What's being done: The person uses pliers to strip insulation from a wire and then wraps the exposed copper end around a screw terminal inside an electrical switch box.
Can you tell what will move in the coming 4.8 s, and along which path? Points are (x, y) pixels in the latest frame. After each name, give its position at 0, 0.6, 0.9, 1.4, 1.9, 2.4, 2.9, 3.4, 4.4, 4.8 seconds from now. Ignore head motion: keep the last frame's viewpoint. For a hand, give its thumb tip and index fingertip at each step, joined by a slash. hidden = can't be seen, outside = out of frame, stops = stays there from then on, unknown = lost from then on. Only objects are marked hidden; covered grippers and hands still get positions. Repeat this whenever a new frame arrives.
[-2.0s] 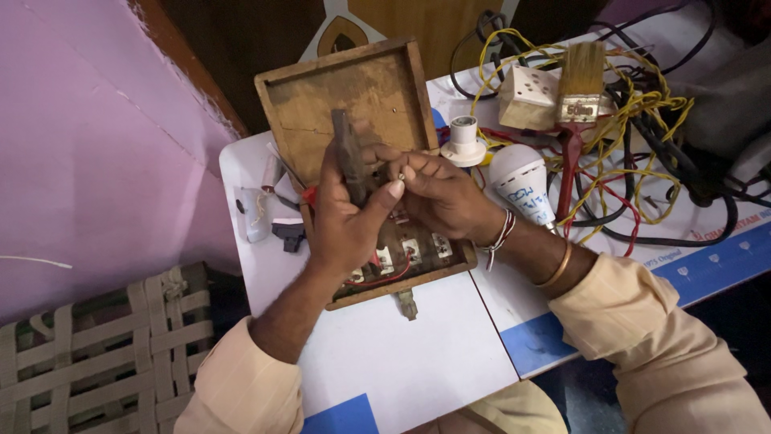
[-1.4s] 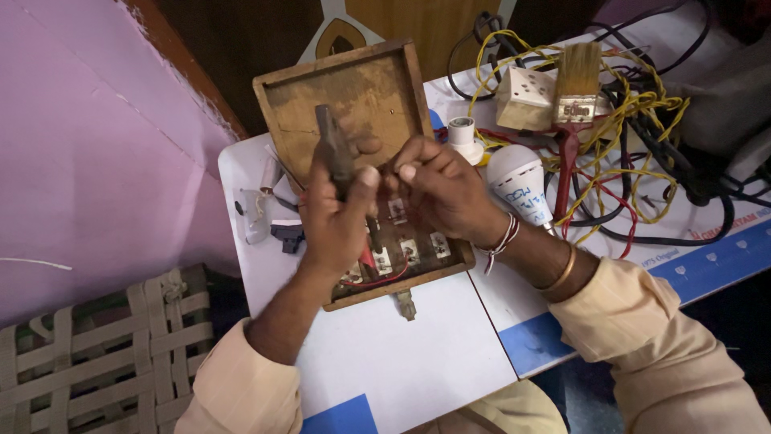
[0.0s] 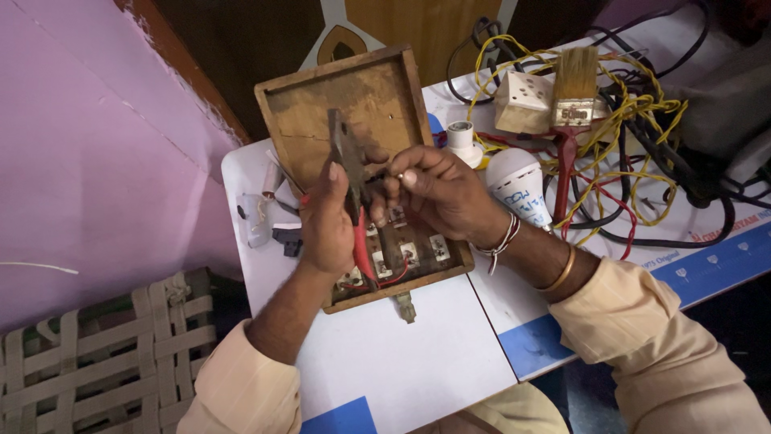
red-handled pliers: (354, 198) (356, 199) (356, 199) (357, 200) (366, 205) (383, 210) (383, 210) (380, 211) (383, 221) (380, 216)
small brass terminal piece: (401, 176) (397, 178) (398, 180) (394, 181) (383, 177) hidden hidden hidden hidden hidden
left hand: (331, 164)/(374, 142) (330, 168)/(363, 132) (329, 167)/(365, 132) (331, 170)/(366, 133) (340, 169)/(388, 166) (361, 179)/(396, 193) (361, 172)/(400, 201) (362, 173)/(395, 198) (368, 181)/(406, 205) (360, 177)/(397, 192)
right hand: (413, 176)/(397, 176) (408, 178)/(400, 175) (409, 177)/(397, 179) (404, 181)/(393, 181) (394, 179)/(391, 171) (397, 183)/(391, 156) (393, 185)/(390, 168) (394, 188)/(388, 157) (397, 197)/(394, 184) (410, 207)/(408, 189)

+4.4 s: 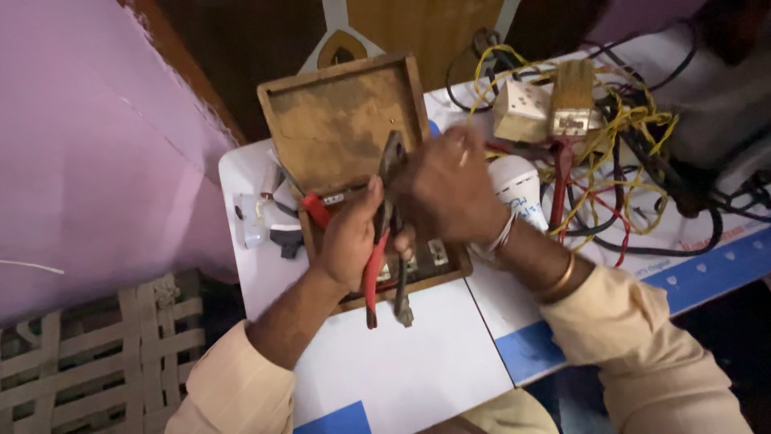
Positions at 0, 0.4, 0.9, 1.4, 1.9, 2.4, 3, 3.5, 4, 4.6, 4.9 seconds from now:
red-handled pliers: (387, 219) (383, 214) (386, 215) (369, 202) (360, 202) (359, 202) (357, 200) (359, 201) (357, 201) (359, 201) (377, 206)
small brass terminal piece: hidden hidden hidden (417, 150) (398, 177) stops
left hand: (372, 179)/(409, 204) (364, 175)/(401, 190) (365, 167)/(402, 189) (368, 173)/(374, 149) (393, 190)/(365, 135) (396, 190)/(362, 135) (393, 186)/(357, 137) (393, 186)/(359, 135) (391, 181)/(363, 142) (356, 170)/(360, 139) (354, 172)/(389, 173)
right hand: (401, 195)/(400, 182) (412, 206)/(411, 187) (404, 189)/(403, 177) (427, 143)/(417, 151) (406, 167)/(393, 180) (407, 172)/(392, 183) (407, 175)/(394, 180) (407, 179)/(398, 178) (407, 184)/(402, 173) (407, 180)/(406, 172) (411, 179)/(410, 170)

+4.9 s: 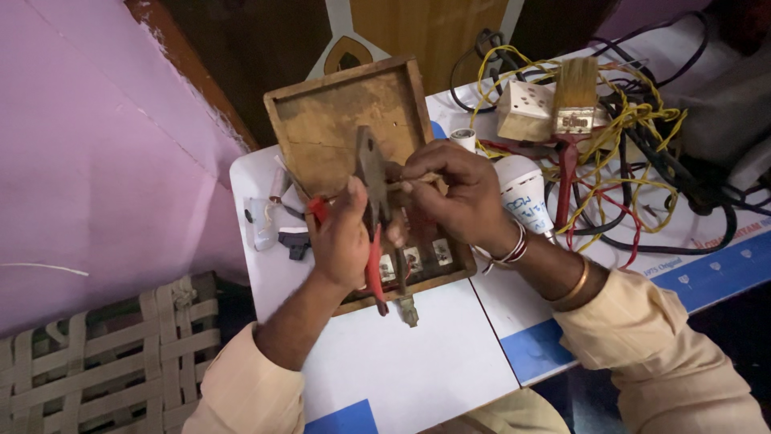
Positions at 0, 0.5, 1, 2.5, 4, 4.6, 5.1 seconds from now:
red-handled pliers: (377, 213) (380, 218) (391, 225) (395, 230) (373, 217) stops
left hand: (355, 181)/(390, 181) (357, 182)/(396, 163) (371, 190)/(406, 201) (372, 190)/(412, 209) (348, 177)/(387, 161) (346, 179)/(384, 154) (344, 180)/(382, 153)
right hand: (411, 187)/(411, 178) (401, 187)/(398, 174) (412, 206)/(398, 175) (410, 210)/(406, 188) (412, 177)/(390, 181) (409, 190)/(395, 187) (407, 197)/(395, 195)

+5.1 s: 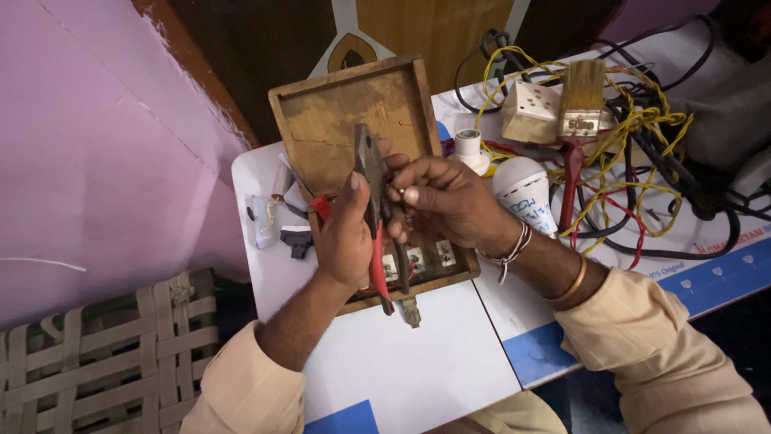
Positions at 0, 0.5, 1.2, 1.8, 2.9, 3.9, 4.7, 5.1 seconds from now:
small brass terminal piece: (401, 192) (406, 184) hidden hidden hidden (416, 168) (414, 178) (415, 178)
left hand: (348, 174)/(386, 148) (348, 175)/(390, 149) (356, 177)/(399, 170) (370, 179)/(403, 198) (363, 179)/(406, 173) (353, 175)/(393, 153) stops
right hand: (411, 192)/(399, 190) (417, 187)/(401, 184) (398, 200)/(397, 175) (410, 214)/(394, 185) (404, 199)/(396, 183) (424, 168)/(414, 166) (424, 178)/(418, 168) (424, 182)/(419, 170)

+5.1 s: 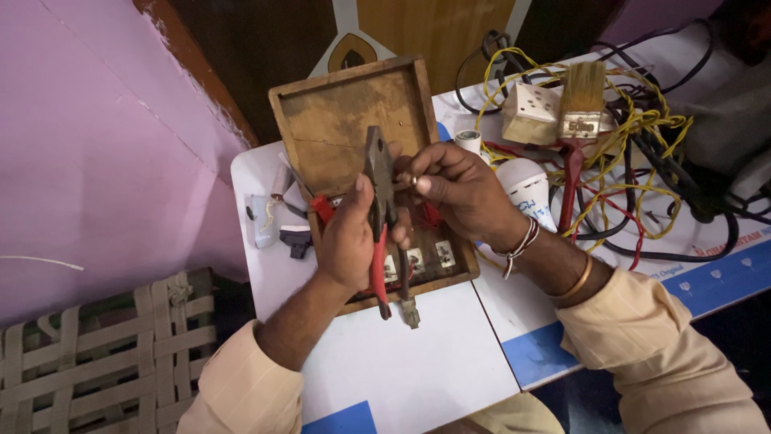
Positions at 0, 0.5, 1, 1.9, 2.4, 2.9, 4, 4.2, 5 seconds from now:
red-handled pliers: (383, 216) (381, 215) (382, 216) (390, 224) (390, 223) (375, 211) (363, 212) stops
small brass terminal piece: (414, 180) (413, 175) (417, 175) hidden hidden (411, 169) (403, 186) stops
left hand: (354, 177)/(398, 153) (353, 176)/(396, 152) (354, 177)/(397, 154) (368, 186)/(403, 197) (374, 183)/(413, 206) (348, 176)/(385, 178) (394, 195)/(368, 149) (396, 193)/(374, 165) (399, 196)/(367, 146)
right hand: (423, 184)/(419, 172) (423, 176)/(416, 171) (427, 175)/(418, 171) (408, 203)/(401, 173) (401, 227)/(395, 183) (421, 169)/(411, 159) (410, 183)/(401, 185) (409, 184)/(398, 184) (407, 190)/(397, 184)

